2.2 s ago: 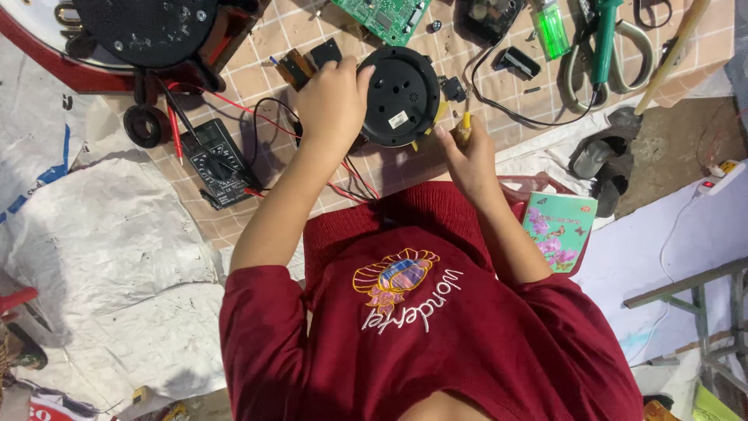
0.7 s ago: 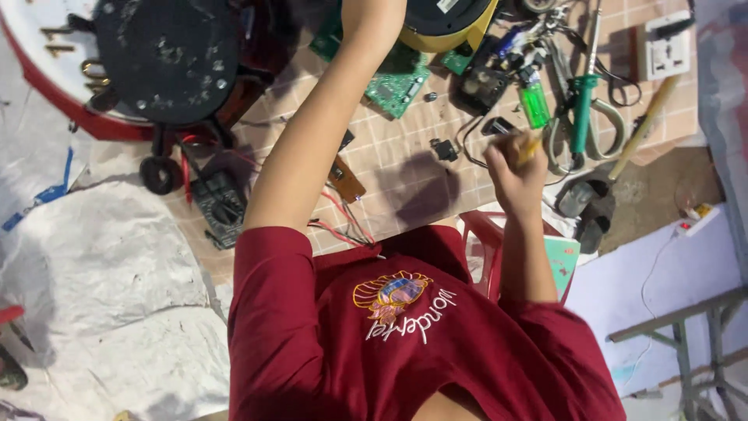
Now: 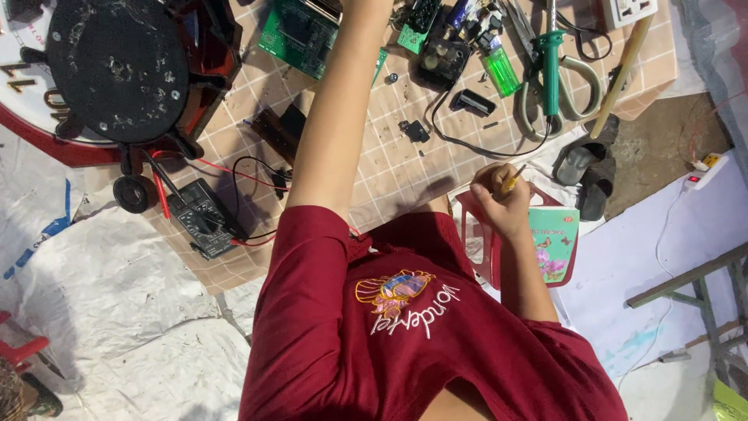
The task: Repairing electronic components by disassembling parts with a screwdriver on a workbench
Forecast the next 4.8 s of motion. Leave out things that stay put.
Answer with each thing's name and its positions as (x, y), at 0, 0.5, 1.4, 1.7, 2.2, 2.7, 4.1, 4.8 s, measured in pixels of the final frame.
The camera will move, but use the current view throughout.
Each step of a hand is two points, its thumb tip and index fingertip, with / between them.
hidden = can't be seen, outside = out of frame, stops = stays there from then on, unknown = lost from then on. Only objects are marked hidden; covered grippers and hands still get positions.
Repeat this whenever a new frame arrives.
yellow screwdriver: (510, 184) (520, 193) (505, 203) (433, 174) (372, 155) (372, 150) (377, 139) (369, 129)
brown switch strip with screw terminals: hidden hidden (392, 67) (337, 135) (330, 149) (331, 145) (332, 131) (323, 130)
left hand: outside (397, 36)/(382, 39) (369, 80)/(366, 104) (316, 158)/(325, 155) (322, 174)/(325, 185) (325, 173)/(326, 180) (327, 163)/(335, 171) (322, 164)/(330, 170)
right hand: (480, 185)/(503, 190) (489, 187)/(506, 196) (481, 198)/(492, 214) (436, 190)/(443, 170) (381, 158)/(391, 155) (380, 155)/(390, 150) (386, 147)/(392, 140) (381, 122)/(412, 136)

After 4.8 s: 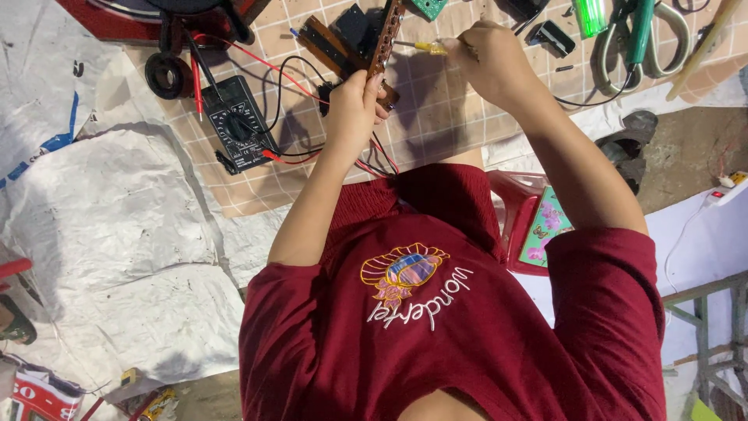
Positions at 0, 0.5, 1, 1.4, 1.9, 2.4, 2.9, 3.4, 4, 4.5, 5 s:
yellow screwdriver: (432, 48) (433, 51) (435, 52) (435, 51) (438, 55) (438, 52) (440, 57) (443, 57) (442, 51) (447, 48) (446, 55)
brown switch strip with screw terminals: (385, 39) (385, 40) (387, 41) (389, 37) (389, 38) (391, 35) (391, 41) (392, 51) stops
right hand: (448, 41)/(477, 62) (447, 36)/(471, 69) (456, 33)/(471, 75) (441, 57)/(456, 63) (450, 67)/(461, 56) (454, 61)/(458, 48) (451, 74)/(455, 54) (454, 74)/(451, 39) (462, 59)/(468, 47) (461, 58)/(462, 41) (462, 77)/(461, 37)

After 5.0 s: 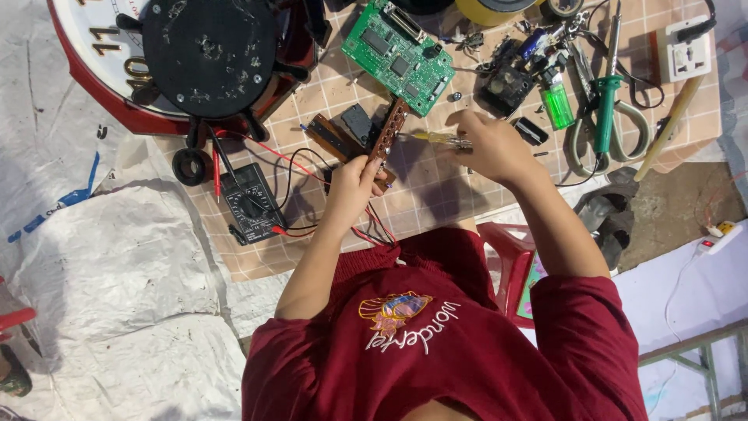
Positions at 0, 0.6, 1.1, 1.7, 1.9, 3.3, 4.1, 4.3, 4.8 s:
yellow screwdriver: (437, 138) (437, 140) (433, 140) (433, 140) (435, 141) hidden hidden hidden (594, 108)
left hand: (378, 160)/(381, 167) (380, 163)/(380, 169) (382, 162)/(382, 172) (378, 161)/(379, 168) (378, 161)/(378, 169) (189, 213)/(205, 213) (196, 206)/(215, 221) (200, 203)/(204, 210) (233, 196)/(224, 191)
right hand: (452, 156)/(450, 124) (447, 157)/(445, 132) (448, 152)/(452, 143) (450, 146)/(460, 147) (449, 141)/(465, 152) (710, 101)/(698, 102) (705, 110)/(705, 128) unknown

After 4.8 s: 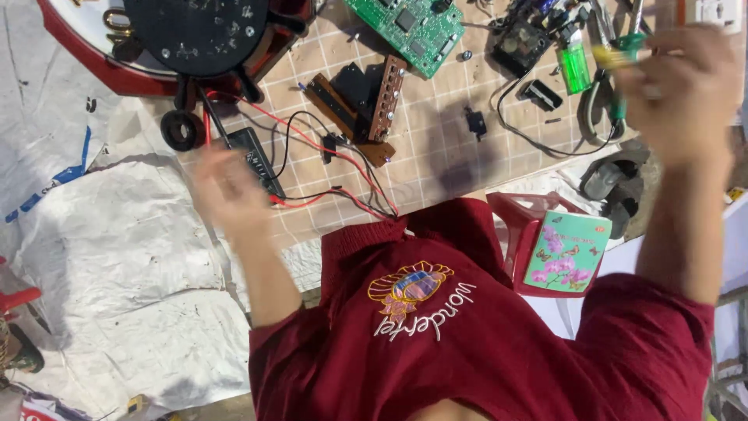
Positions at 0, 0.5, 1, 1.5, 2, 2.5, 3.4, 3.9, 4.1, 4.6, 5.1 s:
yellow screwdriver: (615, 61) (437, 103) (430, 120) (416, 125) (427, 122) stops
left hand: (230, 162)/(220, 157) (383, 105)/(378, 95) stops
right hand: (619, 62)/(637, 72) (445, 110)/(448, 94) (442, 119)/(443, 114) (443, 121)/(439, 126) (445, 129)/(446, 112) (442, 137)/(442, 119) (440, 121)/(466, 129) (445, 126)/(455, 122) (439, 122)/(454, 107) (438, 128)/(462, 130) (439, 128)/(468, 135)

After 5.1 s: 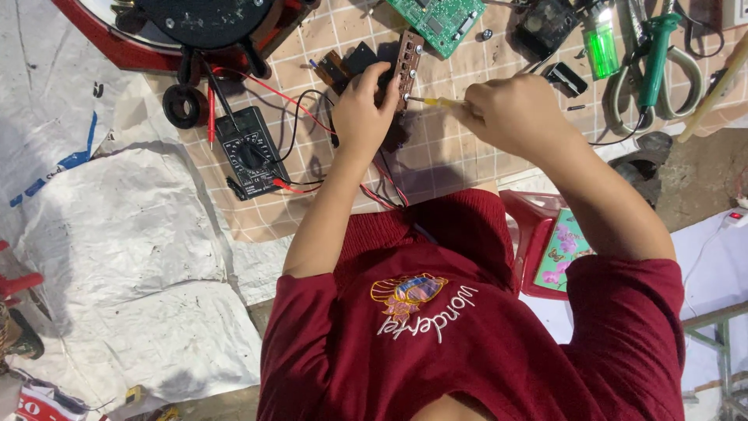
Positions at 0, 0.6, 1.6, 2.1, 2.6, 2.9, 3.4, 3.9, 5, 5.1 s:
yellow screwdriver: (442, 103) (440, 100) (453, 102) (472, 118) (468, 127) (464, 115) (441, 102) stops
left hand: (396, 80)/(390, 69) (395, 81)/(389, 69) (395, 82)/(387, 69) (388, 99)/(389, 100) (383, 92)/(396, 89) (384, 92)/(400, 83) (383, 69)/(376, 59) (392, 75)/(378, 78) stops
right hand: (454, 108)/(486, 115) (445, 97)/(495, 110) (467, 97)/(500, 110) (496, 115)/(516, 121) (492, 124)/(511, 128) (489, 114)/(501, 115) (457, 112)/(462, 97) (453, 106)/(461, 94) (448, 113)/(459, 80) (454, 114)/(462, 93)

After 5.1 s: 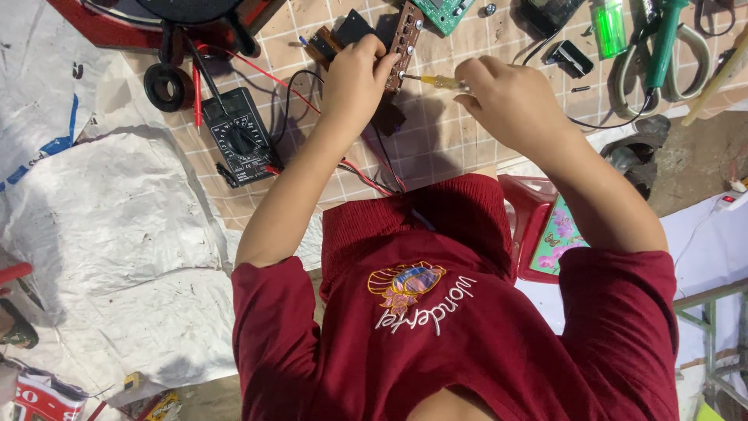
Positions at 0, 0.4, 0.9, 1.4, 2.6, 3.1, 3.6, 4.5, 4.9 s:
yellow screwdriver: (442, 82) (441, 81) (449, 82) (446, 86) (447, 68) (442, 74) (441, 64) (427, 66) (427, 68)
brown switch strip with screw terminals: (403, 48) (404, 49) (408, 44) (407, 38) (399, 22) (391, 13) (400, 6) (388, 17) (386, 20)
left hand: (395, 55)/(380, 59) (400, 58)/(384, 61) (413, 64)/(392, 63) (406, 60)/(389, 63) (398, 42)/(380, 37) (388, 38)/(372, 31) (393, 43)/(365, 38) (361, 44)/(346, 15) (360, 49)/(342, 22)
right hand: (459, 97)/(467, 74) (458, 83)/(485, 86) (472, 91)/(477, 83) (458, 109)/(471, 76) (468, 85)/(472, 81) (446, 100)/(466, 78) (470, 79)/(450, 91) (429, 87)/(425, 60) (426, 86)/(430, 76)

